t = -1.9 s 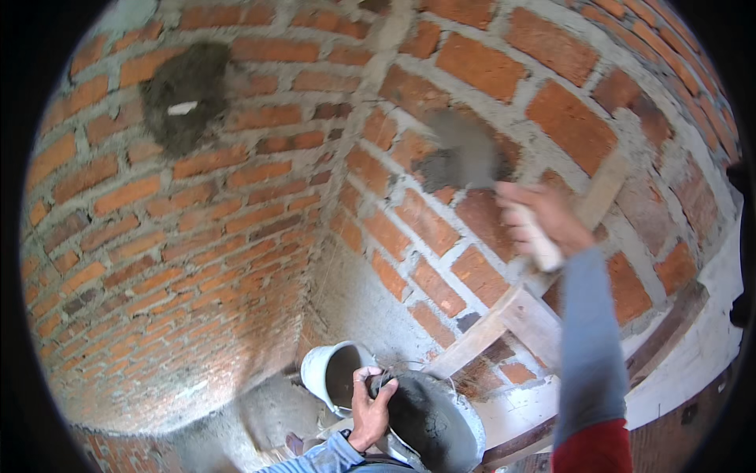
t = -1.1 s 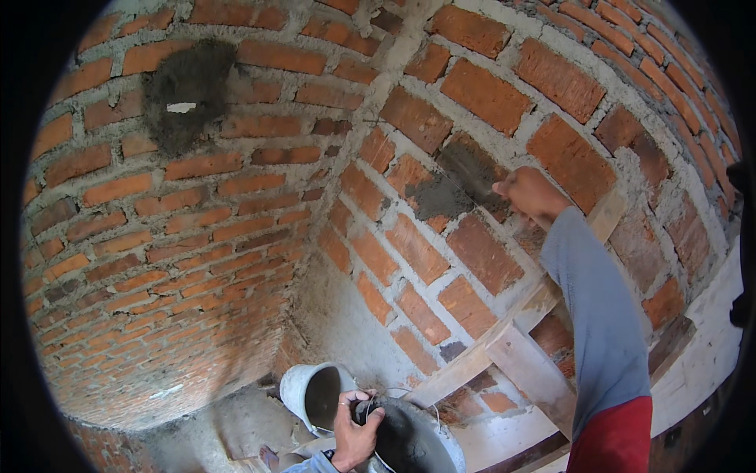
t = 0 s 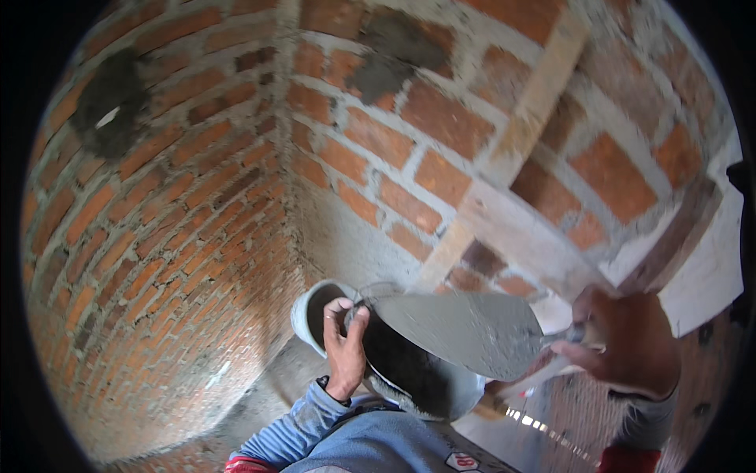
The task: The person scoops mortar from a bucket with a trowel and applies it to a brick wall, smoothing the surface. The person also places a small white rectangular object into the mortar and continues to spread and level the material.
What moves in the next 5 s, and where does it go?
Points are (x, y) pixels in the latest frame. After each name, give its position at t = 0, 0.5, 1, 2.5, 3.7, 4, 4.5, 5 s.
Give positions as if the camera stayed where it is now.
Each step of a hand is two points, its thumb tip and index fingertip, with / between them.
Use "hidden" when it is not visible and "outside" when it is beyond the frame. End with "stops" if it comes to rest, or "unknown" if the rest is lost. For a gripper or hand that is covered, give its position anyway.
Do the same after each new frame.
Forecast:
metal trowel with pale handle: (490, 336) (476, 399) (450, 393) (387, 53) (392, 25) (495, 325) (479, 380) (473, 374)
mortar bucket with wire handle: (419, 367) (456, 373) (425, 364) (399, 351) (402, 353) (413, 358) (454, 375) (443, 372)
left hand: (361, 312)/(350, 304) (428, 360)/(405, 347) (367, 337)/(354, 323) (380, 334)/(351, 309) (381, 329)/(358, 311) (366, 330)/(349, 306) (420, 391)/(404, 368) (399, 381)/(367, 342)
right hand: (573, 354)/(593, 329) (503, 425)/(507, 410) (487, 413)/(500, 401) (409, 52)/(431, 61) (424, 52)/(447, 81) (557, 346)/(577, 320) (508, 402)/(515, 391) (499, 396)/(500, 375)

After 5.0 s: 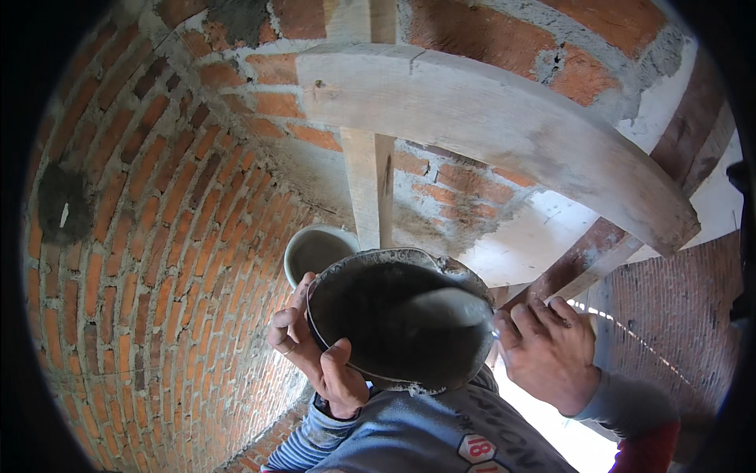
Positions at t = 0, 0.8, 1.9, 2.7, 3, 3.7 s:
metal trowel with pale handle: (458, 311) (483, 310) (187, 400) (429, 307) (447, 305) (417, 341)
mortar bucket with wire handle: (399, 322) (411, 312) hidden (369, 307) (383, 313) (413, 310)
left hand: (340, 342)/(284, 307) (366, 332)/(306, 295) (310, 284)/(285, 258) (304, 282)/(288, 260) (326, 312)/(289, 295) (349, 341)/(318, 302)
right hand: (499, 339)/(499, 308) (532, 339)/(539, 328) outside/(207, 454) (544, 322)/(561, 262) (532, 350)/(541, 320) (480, 356)/(478, 342)

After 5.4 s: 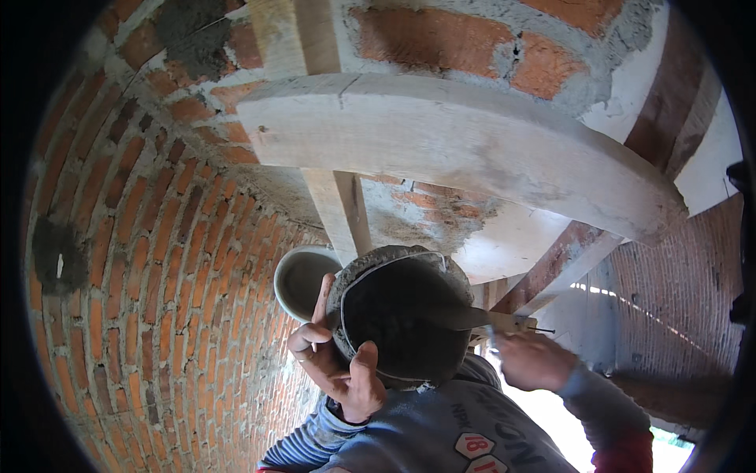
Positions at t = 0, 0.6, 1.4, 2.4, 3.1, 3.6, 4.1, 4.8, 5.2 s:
metal trowel with pale handle: (461, 318) (477, 319) (436, 310) hidden outside (92, 84) outside outside (119, 100)
mortar bucket with wire handle: (399, 317) (391, 318) (361, 329) (348, 323) (342, 317) stops
left hand: (363, 340)/(322, 331) (353, 339)/(319, 331) (315, 329)/(274, 317) (323, 318)/(293, 300) (319, 317)/(288, 303) (319, 317)/(289, 302) (322, 314)/(294, 298) stops
right hand: (500, 361)/(495, 339) (516, 341)/(505, 317) (510, 329)/(519, 311) unknown

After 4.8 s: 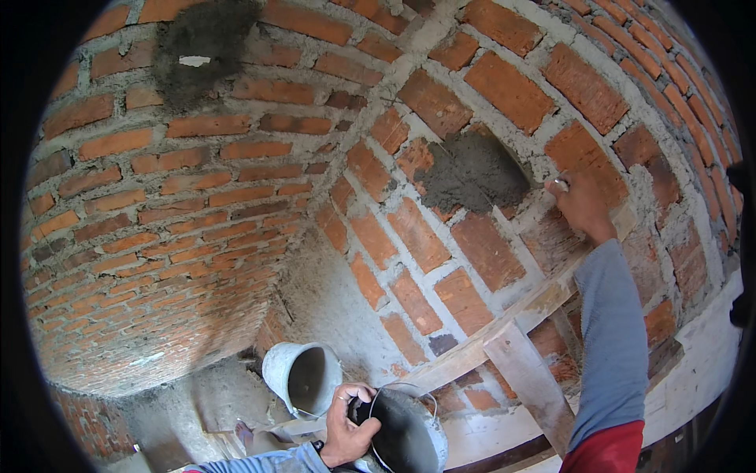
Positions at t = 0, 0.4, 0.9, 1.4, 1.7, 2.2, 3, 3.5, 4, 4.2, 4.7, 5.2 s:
metal trowel with pale handle: (510, 174) (447, 162) (515, 160) (445, 449) (408, 457) (397, 446) (403, 460) (406, 461) (410, 464) (410, 464) (418, 465) hidden
mortar bucket with wire handle: (402, 432) (400, 431) (398, 433) (373, 441) (349, 440) (365, 444) outside (380, 467) (378, 459) (373, 463) (373, 448) (373, 448)
left hand: (376, 420)/(364, 400) (376, 420)/(367, 400) (373, 416)/(364, 396) (347, 417)/(345, 388) (310, 404)/(317, 378) (323, 394)/(314, 382) (305, 382)/(304, 378) (309, 383)/(303, 383) (314, 391)/(316, 380) (314, 383)/(314, 379) (355, 348)/(359, 338) (436, 224)/(439, 222)
right hand: (549, 187)/(560, 181) (497, 190)/(507, 188) (556, 211)/(561, 222) (479, 471)/(492, 456) outside/(443, 470) outside/(448, 449) outside/(460, 466) outside/(466, 469) outside/(471, 463) (451, 472)/(464, 459) (519, 452)/(529, 441) (519, 216)/(531, 222)

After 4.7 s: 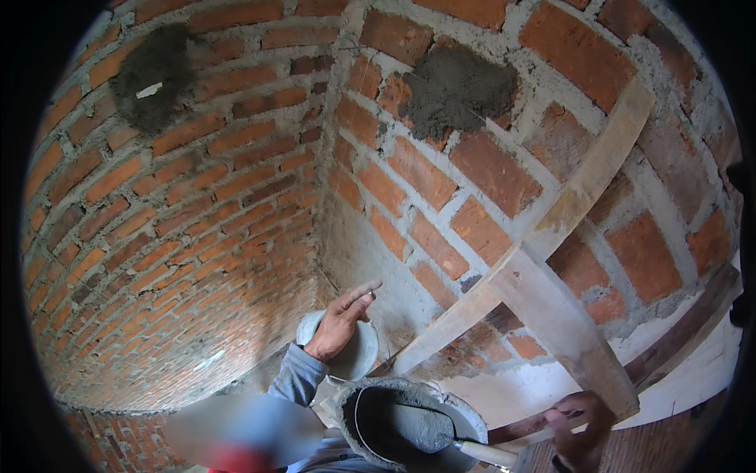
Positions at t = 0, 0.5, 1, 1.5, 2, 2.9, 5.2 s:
small white rectangular tile piece: hidden (434, 169) (435, 123) (440, 118) (437, 105) (445, 89) (443, 91)
left hand: (368, 303)/(374, 292) (419, 152)/(427, 150) (446, 133)/(427, 110) (454, 130)/(431, 105) (452, 117)/(423, 96) (461, 102)/(428, 84) (446, 102)/(431, 85)
right hand: (550, 417)/(562, 403) (507, 120)/(526, 124) (493, 131)/(505, 124) (495, 137)/(502, 130) (497, 132)/(503, 132) (494, 125)/(500, 124) (493, 130)/(496, 130)

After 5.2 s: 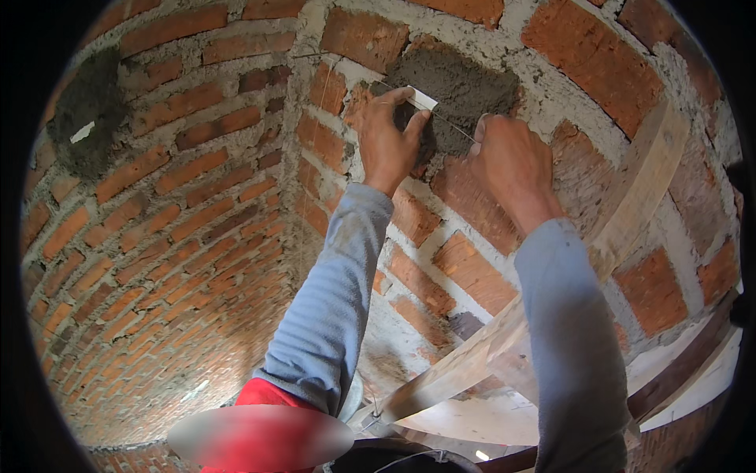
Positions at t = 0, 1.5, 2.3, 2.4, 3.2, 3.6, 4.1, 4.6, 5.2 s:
left hand: (425, 114)/(406, 93) (426, 136)/(408, 103) (424, 133)/(408, 94) (424, 133)/(409, 94) (425, 140)/(417, 98) (428, 140)/(419, 109) (416, 161)/(410, 147) (343, 377)/(344, 372) (285, 414)/(280, 404)
right hand: (485, 150)/(488, 149) (472, 145)/(482, 139) (472, 148)/(482, 145) (472, 148)/(482, 145) (470, 148)/(481, 143) (472, 145)/(484, 140) (481, 151)/(495, 135) (473, 152)/(493, 143) outside

